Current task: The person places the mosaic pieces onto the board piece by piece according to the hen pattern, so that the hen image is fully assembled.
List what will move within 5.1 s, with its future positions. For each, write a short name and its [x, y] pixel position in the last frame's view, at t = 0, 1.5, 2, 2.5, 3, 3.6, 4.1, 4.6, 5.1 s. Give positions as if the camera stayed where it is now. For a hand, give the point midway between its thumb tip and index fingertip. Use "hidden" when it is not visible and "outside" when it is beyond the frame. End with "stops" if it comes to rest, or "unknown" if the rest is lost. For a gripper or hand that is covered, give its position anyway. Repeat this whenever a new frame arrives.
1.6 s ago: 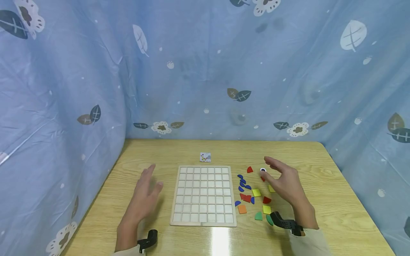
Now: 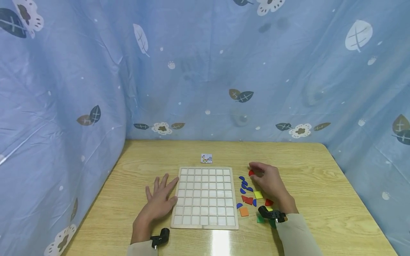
red quarter-circle mosaic piece: [251, 173] [213, 162] [194, 169] [190, 177] stops
right hand: [252, 171] [214, 162] [194, 168] [189, 176] [188, 177] [188, 180] [208, 182] [251, 181] [272, 170]

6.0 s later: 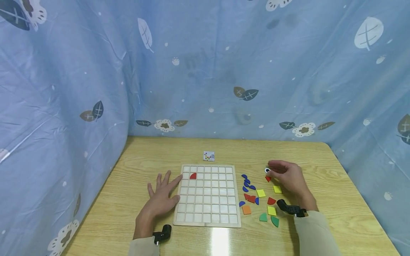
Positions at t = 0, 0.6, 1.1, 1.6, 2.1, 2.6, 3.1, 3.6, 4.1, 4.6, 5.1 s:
white round eye piece with black dot: [268, 171] [268, 170] [268, 170] [256, 169] [232, 168] [214, 169] [201, 174] [193, 182] stops
right hand: [271, 169] [270, 170] [271, 168] [258, 169] [234, 168] [215, 169] [201, 175] [192, 182] [191, 182] [191, 188] [218, 188]

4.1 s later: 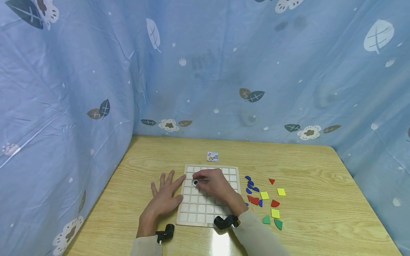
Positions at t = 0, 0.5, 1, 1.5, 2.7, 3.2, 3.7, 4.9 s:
red triangle mosaic piece: [272, 181] [272, 181] [272, 181] hidden [272, 180] [273, 181] [263, 175] [206, 171]
right hand: [195, 183] [194, 188] [222, 189] [272, 189] [276, 179] [275, 181] [266, 175] [207, 171]

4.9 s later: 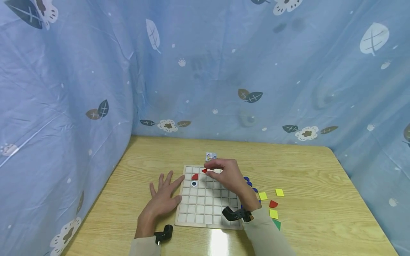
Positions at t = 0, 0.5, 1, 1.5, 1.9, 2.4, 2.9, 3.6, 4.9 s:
red triangle mosaic piece: [205, 171] [192, 179] [188, 183] stops
right hand: [206, 171] [192, 179] [187, 184] [185, 184] [185, 188] [200, 189] [243, 192] [285, 189] [283, 192]

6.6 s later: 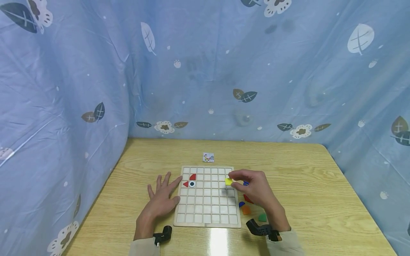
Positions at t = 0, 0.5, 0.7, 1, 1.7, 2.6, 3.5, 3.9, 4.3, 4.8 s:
yellow square mosaic piece: [229, 181] [211, 180] [203, 184] [196, 188] [191, 191] stops
right hand: [232, 181] [214, 181] [204, 184] [198, 187] [191, 192] [197, 196] [264, 205] [280, 208] [277, 210] [276, 211]

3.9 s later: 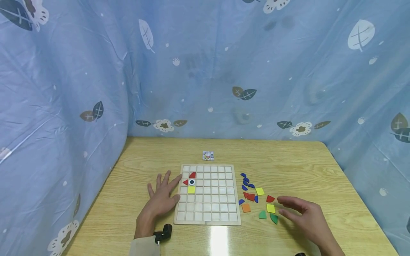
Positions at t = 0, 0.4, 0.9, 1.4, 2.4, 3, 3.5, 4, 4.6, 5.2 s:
yellow square mosaic piece: [271, 208] [271, 208] [270, 208] [271, 207] [235, 192] [211, 191] [196, 196] [191, 198] stops
right hand: [280, 205] [277, 208] [275, 209] [275, 208] [237, 192] [213, 191] [198, 195] [192, 198] [191, 199] [201, 203]

